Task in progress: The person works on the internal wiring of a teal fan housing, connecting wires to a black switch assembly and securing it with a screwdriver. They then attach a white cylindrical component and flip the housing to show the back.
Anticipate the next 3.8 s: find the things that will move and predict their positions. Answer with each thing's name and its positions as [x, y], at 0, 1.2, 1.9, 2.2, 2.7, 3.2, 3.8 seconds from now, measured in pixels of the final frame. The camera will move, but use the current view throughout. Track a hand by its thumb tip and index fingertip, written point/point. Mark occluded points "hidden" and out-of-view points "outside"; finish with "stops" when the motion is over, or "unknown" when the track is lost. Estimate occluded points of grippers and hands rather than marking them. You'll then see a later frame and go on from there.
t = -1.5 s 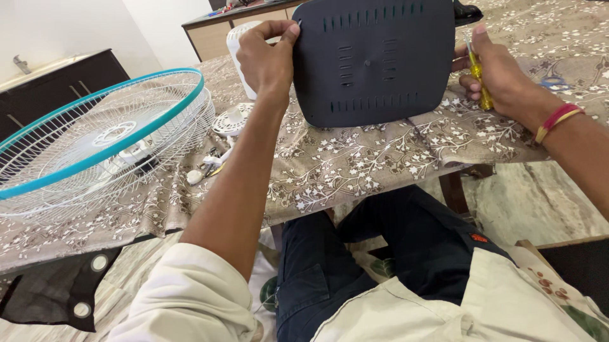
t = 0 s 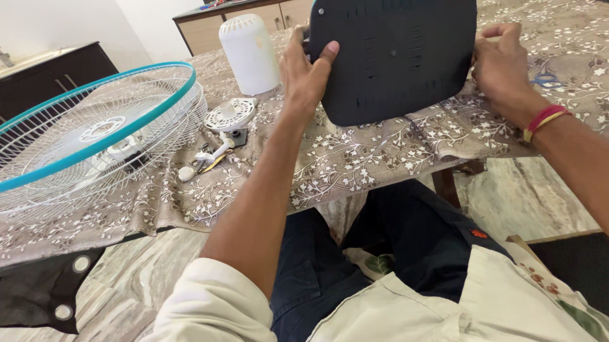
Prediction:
left hand: [334, 45]/[310, 30] [334, 55]/[328, 62] [336, 56]/[330, 60] [340, 63]/[328, 58] [353, 78]/[319, 54] stops
right hand: [477, 41]/[485, 35] outside/[373, 6] [347, 10]/[352, 4] [358, 24]/[353, 11] [349, 15]/[352, 13] [349, 6]/[351, 7] [346, 17]/[348, 9]

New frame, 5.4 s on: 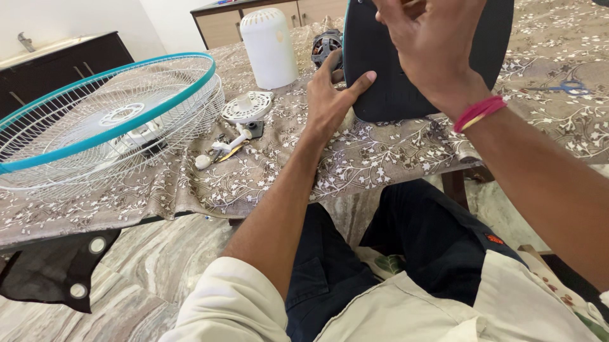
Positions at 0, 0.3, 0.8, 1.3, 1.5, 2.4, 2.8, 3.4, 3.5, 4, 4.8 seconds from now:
yellow screwdriver: hidden hidden [380, 9] outside outside hidden hidden outside outside outside [388, 4]
left hand: [375, 76]/[342, 52] [376, 75]/[344, 51] [376, 76]/[344, 52] [376, 76]/[346, 52] [375, 76]/[347, 53] [376, 77]/[346, 54] [377, 78]/[342, 54] [375, 77]/[351, 57] [375, 78]/[349, 58] [376, 78]/[353, 58] [376, 79]/[348, 57]
right hand: outside [389, 1]/[383, 3] [371, 18]/[380, 5] unknown

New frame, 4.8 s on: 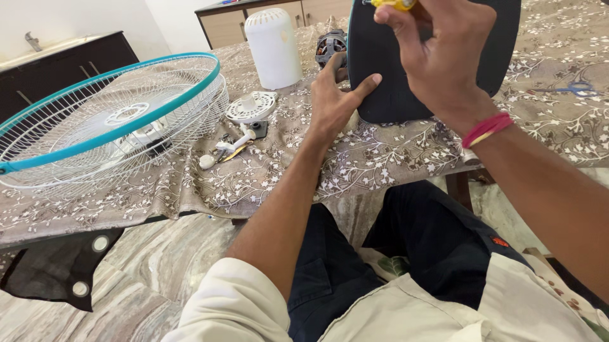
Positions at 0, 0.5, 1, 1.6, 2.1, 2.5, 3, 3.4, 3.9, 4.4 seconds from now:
yellow screwdriver: [395, 3] [424, 33] [424, 77] [440, 73] [439, 95] [437, 108] [436, 111] [430, 110] [430, 108] [415, 120]
left hand: [380, 78]/[352, 56] [255, 88]/[254, 77] [221, 131]/[218, 135] [258, 103]/[251, 99] [372, 113]/[363, 113] [377, 114]/[366, 115] [370, 111]/[348, 106] [367, 113]/[351, 96] [363, 121]/[352, 95] [365, 120]/[356, 99]
right hand: [389, 11]/[392, 1] outside/[444, 9] [444, 44]/[437, 55] [482, 36]/[464, 53] [435, 94]/[445, 81] [432, 109]/[439, 99] [429, 111]/[437, 103] [425, 115]/[435, 101] [423, 105]/[436, 98] [404, 118]/[416, 110]

